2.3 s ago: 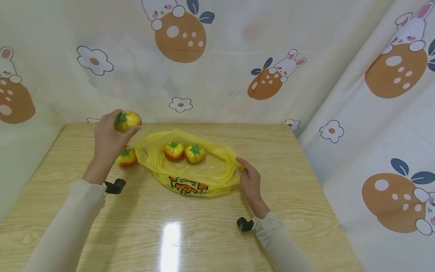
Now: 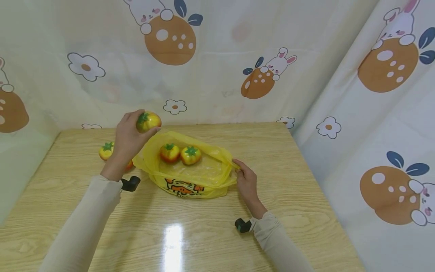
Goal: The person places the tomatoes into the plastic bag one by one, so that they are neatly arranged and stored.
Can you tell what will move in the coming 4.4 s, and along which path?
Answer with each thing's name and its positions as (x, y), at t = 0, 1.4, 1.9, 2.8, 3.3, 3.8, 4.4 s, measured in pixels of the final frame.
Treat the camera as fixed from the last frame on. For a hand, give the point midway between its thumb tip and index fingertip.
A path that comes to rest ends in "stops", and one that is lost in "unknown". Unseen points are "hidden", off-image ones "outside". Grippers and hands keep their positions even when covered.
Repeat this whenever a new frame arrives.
yellow-red tomato: (148, 122) (173, 128) (195, 142) (211, 157) (213, 160) (215, 162) (217, 163)
left hand: (161, 120) (186, 126) (208, 139) (225, 154) (224, 156) (227, 159) (229, 160)

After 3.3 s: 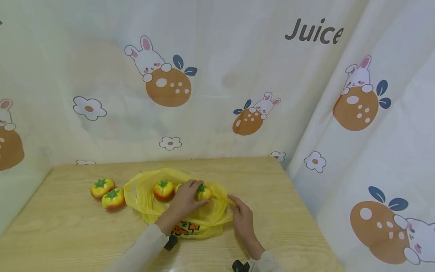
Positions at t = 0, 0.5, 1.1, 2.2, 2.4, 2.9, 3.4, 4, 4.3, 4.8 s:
yellow-red tomato: (203, 193) (206, 195) (208, 195) (210, 195) (202, 181) stops
left hand: (214, 189) (217, 192) (219, 193) (219, 194) (219, 195) (199, 188) (128, 182) (117, 180) (119, 180) (111, 182)
right hand: (237, 198) (239, 198) (239, 199) (237, 200) (237, 200) (237, 197) (237, 195) (237, 193) (235, 190) (229, 186)

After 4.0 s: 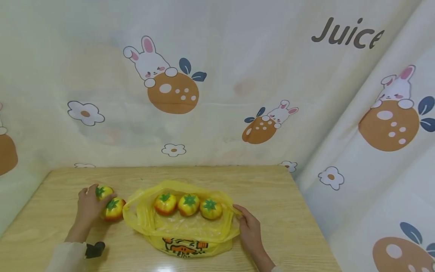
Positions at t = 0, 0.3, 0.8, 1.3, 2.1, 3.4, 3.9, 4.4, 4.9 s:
yellow-red tomato: (103, 194) (104, 193) (100, 193) (99, 189) (109, 179) (127, 181) (133, 185) (144, 194) (151, 204)
left hand: (117, 188) (119, 187) (111, 190) (111, 185) (123, 175) (139, 179) (146, 182) (157, 190) (163, 201)
right hand: (243, 208) (241, 205) (235, 199) (230, 196) (229, 196) (229, 198) stops

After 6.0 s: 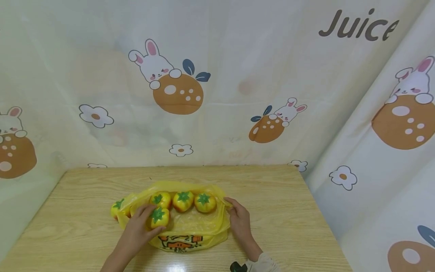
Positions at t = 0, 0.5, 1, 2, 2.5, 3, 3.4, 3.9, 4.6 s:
yellow-red tomato: (121, 209) (121, 209) (121, 209) (123, 207) (107, 181) (107, 168) (110, 165) (121, 158) (135, 158)
left hand: (171, 214) (171, 217) (137, 199) (133, 202) (119, 178) (119, 164) (123, 161) (134, 154) (148, 155)

